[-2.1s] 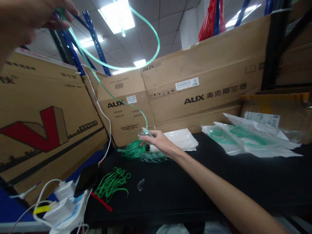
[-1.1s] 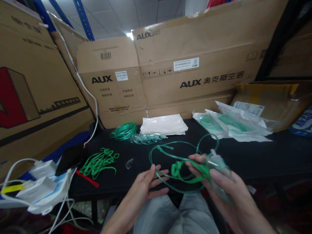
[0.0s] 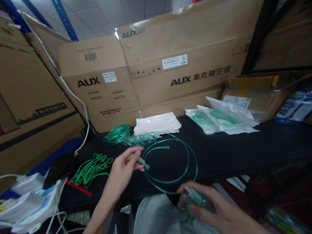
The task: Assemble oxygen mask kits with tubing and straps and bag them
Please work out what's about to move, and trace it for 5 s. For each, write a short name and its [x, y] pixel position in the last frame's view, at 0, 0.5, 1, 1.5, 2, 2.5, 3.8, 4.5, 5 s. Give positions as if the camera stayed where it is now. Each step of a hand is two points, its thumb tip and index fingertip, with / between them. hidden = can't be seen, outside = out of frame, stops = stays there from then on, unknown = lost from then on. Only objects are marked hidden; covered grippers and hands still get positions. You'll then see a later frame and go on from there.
green oxygen tubing: [171, 165] [167, 162] [164, 163] [162, 166] [161, 171] [159, 170] [161, 164] [152, 160] [153, 164]
oxygen mask with green strap: [196, 201] [191, 188] [169, 142] [176, 143] [176, 167] [179, 147] [188, 156] [180, 145] [176, 144]
left hand: [144, 151]/[142, 147] [161, 178]/[161, 179] [163, 178]/[165, 179] [150, 175]/[154, 175] [161, 162]/[163, 162] [149, 158]/[141, 150] [172, 171]/[166, 158] [159, 185]/[158, 179] [154, 165]/[158, 161]
right hand: [187, 207]/[179, 197] [181, 195]/[181, 191] [163, 147]/[163, 146] [175, 149]/[176, 151] [171, 173]/[172, 172] [170, 152]/[173, 149] [175, 162]/[175, 159] [167, 143]/[175, 141] [164, 152]/[170, 147]

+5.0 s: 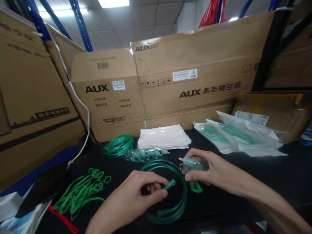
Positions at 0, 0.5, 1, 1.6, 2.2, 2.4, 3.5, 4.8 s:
oxygen mask with green strap: [194, 166] [190, 175] [188, 178] [189, 175] [188, 174] [187, 174] [182, 175] [182, 173]
left hand: [166, 193]/[170, 188] [165, 181]/[169, 178] [168, 179]/[172, 181] [168, 175]/[174, 176] [167, 173]/[173, 173] [166, 171]/[172, 170] [160, 170]/[165, 182] [162, 167]/[167, 168]
right hand: [180, 176]/[184, 169] [178, 183]/[178, 182] [176, 187]/[175, 185] [177, 179]/[185, 187] [175, 176]/[184, 187] [173, 175]/[184, 186] [171, 183]/[170, 180] [171, 173]/[180, 187]

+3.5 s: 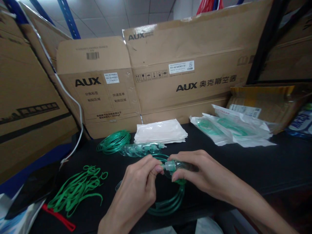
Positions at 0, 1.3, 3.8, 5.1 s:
green oxygen tubing: [163, 186] [163, 186] [188, 199] [208, 174]
oxygen mask with green strap: [179, 168] [179, 166] [202, 179] [205, 151]
left hand: [157, 164]/[163, 176] [159, 161]/[164, 162] [164, 183]/[166, 179] [177, 130]/[173, 128]
right hand: [168, 177]/[167, 173] [169, 167]/[178, 180] [200, 193]/[194, 200] [208, 153]/[207, 159]

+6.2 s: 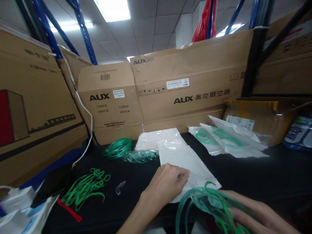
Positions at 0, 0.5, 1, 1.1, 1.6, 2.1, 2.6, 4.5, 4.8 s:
green oxygen tubing: hidden [211, 218] [215, 224] [215, 225] [209, 215] [207, 215] [211, 219] [195, 190] [195, 190]
oxygen mask with green strap: hidden [205, 187] [204, 186] [206, 185] [201, 178] [194, 177] [191, 178] [181, 168] [180, 169]
white and clear packaging bag: [184, 166] [184, 167] [180, 157] [180, 153] [181, 152] [178, 159] [176, 163] [179, 161] [178, 160]
left hand: [186, 175]/[191, 179] [183, 171]/[191, 175] [189, 173]/[193, 168] [193, 177]/[197, 170] [207, 193]/[214, 187] [203, 187]/[209, 182] [198, 185]/[202, 184] [201, 184]/[205, 175] [202, 182]/[206, 172]

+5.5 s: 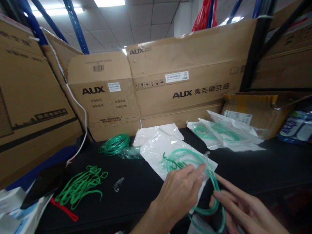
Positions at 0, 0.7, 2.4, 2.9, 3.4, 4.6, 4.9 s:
green oxygen tubing: [196, 185] [192, 180] [231, 122] [225, 124] [221, 121] [208, 128] [208, 128]
oxygen mask with green strap: [177, 165] [177, 164] [221, 117] [217, 119] [216, 117] [208, 123] [208, 123]
white and clear packaging bag: [176, 159] [181, 165] [232, 123] [228, 126] [228, 123] [207, 131] [207, 131]
right hand: [211, 193]/[202, 175] [207, 203]/[199, 199] [246, 109]/[243, 109] [241, 136]/[234, 134] [225, 127]/[226, 123] [151, 155]/[142, 147] [152, 153]/[144, 149]

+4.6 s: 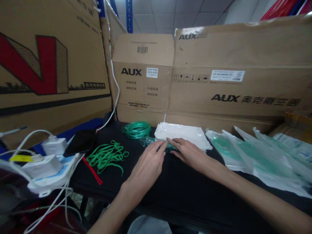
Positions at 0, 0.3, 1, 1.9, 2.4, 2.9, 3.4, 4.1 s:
clear green strapless oxygen mask: [170, 146] [169, 146] [188, 176] [186, 182] [180, 171] [180, 172] [183, 167] [189, 150]
small metal nose clip: hidden hidden [138, 169] [155, 169] [156, 172] [163, 168] [167, 166] [168, 147]
left hand: [164, 152]/[169, 143] [164, 151]/[170, 142] [146, 154]/[146, 157] [160, 157]/[161, 161] [161, 166]/[161, 171] [170, 171]/[174, 163] [175, 166]/[173, 159] [179, 147]/[179, 151]
right hand: [172, 151]/[165, 139] [174, 149]/[166, 142] [192, 179]/[184, 168] [188, 186]/[180, 165] [186, 177]/[180, 163] [183, 177]/[177, 168] [183, 173]/[178, 165] [189, 156]/[186, 144]

